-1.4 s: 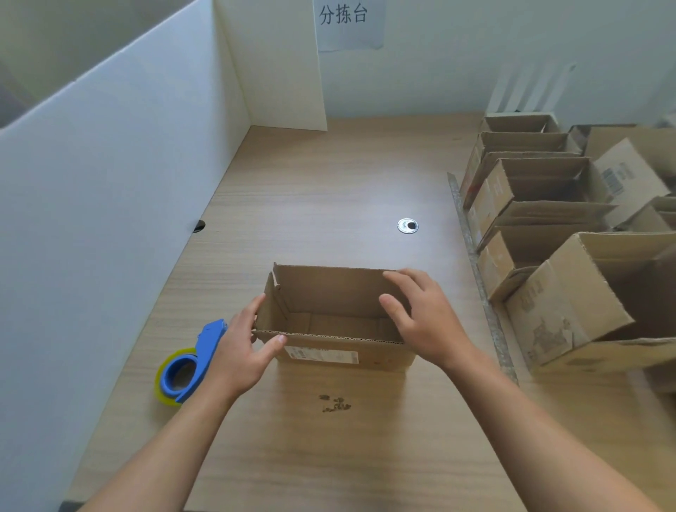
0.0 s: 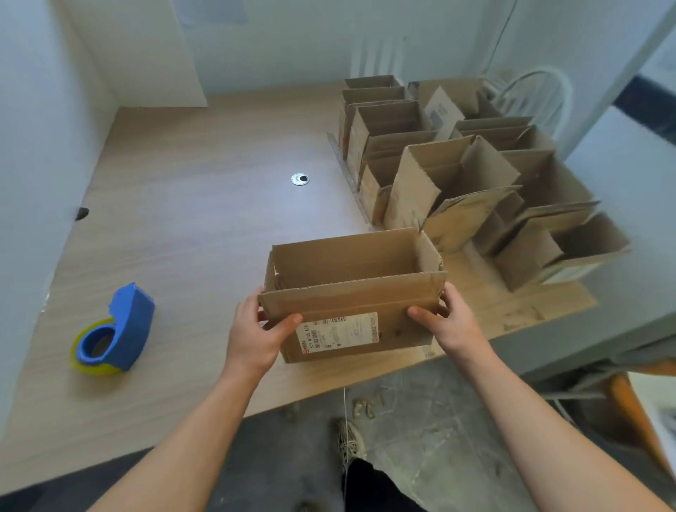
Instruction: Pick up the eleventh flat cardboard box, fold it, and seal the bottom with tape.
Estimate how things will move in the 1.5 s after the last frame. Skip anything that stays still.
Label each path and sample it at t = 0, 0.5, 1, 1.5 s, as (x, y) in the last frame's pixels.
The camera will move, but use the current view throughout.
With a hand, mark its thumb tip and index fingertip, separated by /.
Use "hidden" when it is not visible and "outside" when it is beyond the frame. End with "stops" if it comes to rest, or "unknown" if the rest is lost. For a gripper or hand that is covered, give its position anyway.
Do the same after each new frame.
open cardboard box with white label: (354, 296) (460, 278) (475, 257) (486, 261)
left hand: (297, 313)/(276, 294) (408, 299)/(381, 271) (443, 286)/(409, 265) (444, 294)/(412, 270)
right hand: (404, 307)/(421, 277) (512, 294)/(525, 269) (523, 274)/(528, 247) (542, 272)/(549, 250)

